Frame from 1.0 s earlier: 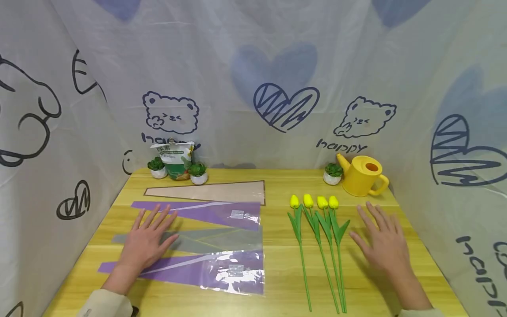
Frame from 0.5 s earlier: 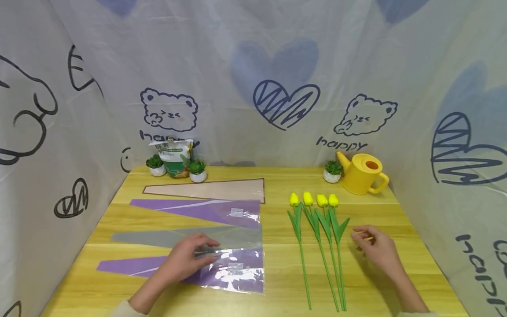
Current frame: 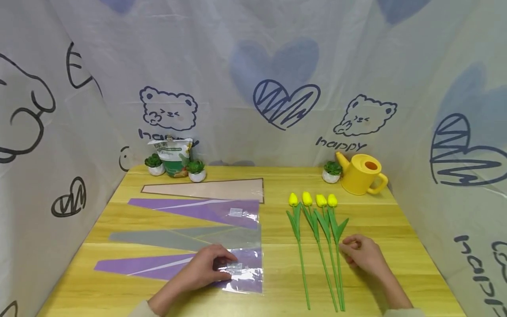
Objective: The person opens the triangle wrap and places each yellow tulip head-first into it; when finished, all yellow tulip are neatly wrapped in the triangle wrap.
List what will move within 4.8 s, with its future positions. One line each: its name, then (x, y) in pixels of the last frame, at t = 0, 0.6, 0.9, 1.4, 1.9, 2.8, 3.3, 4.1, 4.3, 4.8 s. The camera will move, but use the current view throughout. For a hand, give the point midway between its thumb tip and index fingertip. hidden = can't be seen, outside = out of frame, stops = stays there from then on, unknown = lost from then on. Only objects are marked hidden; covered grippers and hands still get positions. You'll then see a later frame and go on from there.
yellow tulip: (337, 245) (337, 244) (335, 244) (335, 243) (336, 243) (336, 243) (343, 239) (348, 230) (343, 237) (324, 243)
right hand: (334, 240) (331, 241) (330, 240) (329, 241) (329, 241) (329, 241) (336, 236) (339, 228) (332, 233) (314, 240)

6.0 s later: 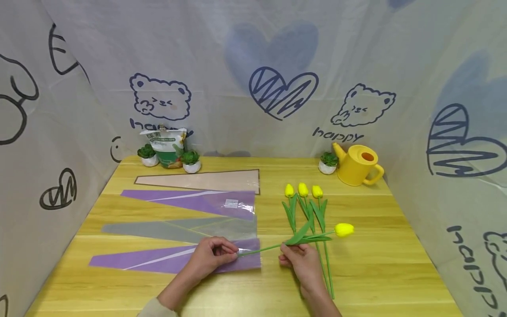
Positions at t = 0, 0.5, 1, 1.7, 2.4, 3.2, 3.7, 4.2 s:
yellow tulip: (286, 244) (277, 244) (270, 245) (271, 244) (271, 248) stops
right hand: (278, 240) (270, 241) (264, 241) (265, 242) (273, 239) (308, 228) (305, 235) (306, 236)

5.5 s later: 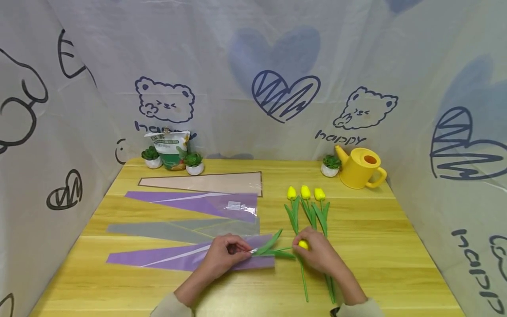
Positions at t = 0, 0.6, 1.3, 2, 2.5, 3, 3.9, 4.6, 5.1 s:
yellow tulip: (255, 254) (249, 255) (247, 257) (245, 256) (244, 255) (239, 255) (231, 257) (227, 256) (225, 257)
right hand: (290, 244) (280, 246) (274, 243) (285, 243) (283, 243) (278, 244) (271, 245) (268, 247) (266, 247)

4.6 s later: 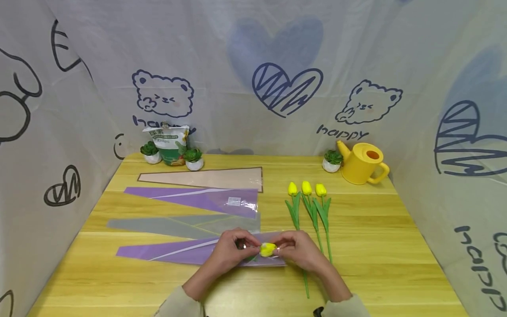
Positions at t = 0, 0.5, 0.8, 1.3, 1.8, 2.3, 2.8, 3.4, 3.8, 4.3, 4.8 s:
yellow tulip: (227, 253) (226, 253) (225, 254) (216, 253) stops
left hand: (259, 243) (260, 243) (259, 244) (245, 243) (246, 246) (246, 245) (246, 246) (246, 245) (245, 245) (236, 219) (242, 222)
right hand: (268, 243) (267, 243) (266, 243) (265, 245) (273, 237) (273, 235) (271, 241) (296, 229) (320, 223) (325, 229) (322, 232)

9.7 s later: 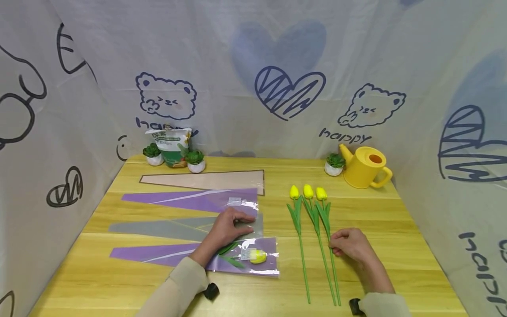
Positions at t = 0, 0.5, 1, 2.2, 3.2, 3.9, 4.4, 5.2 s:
yellow tulip: (329, 235) (329, 235) (329, 235) (329, 235) (329, 235) (337, 226) (340, 210) (319, 211)
left hand: (252, 222) (252, 223) (253, 223) (252, 223) (249, 219) (246, 211) stops
right hand: (325, 239) (325, 238) (325, 238) (324, 238) (324, 238) (330, 226) (329, 210) (309, 208)

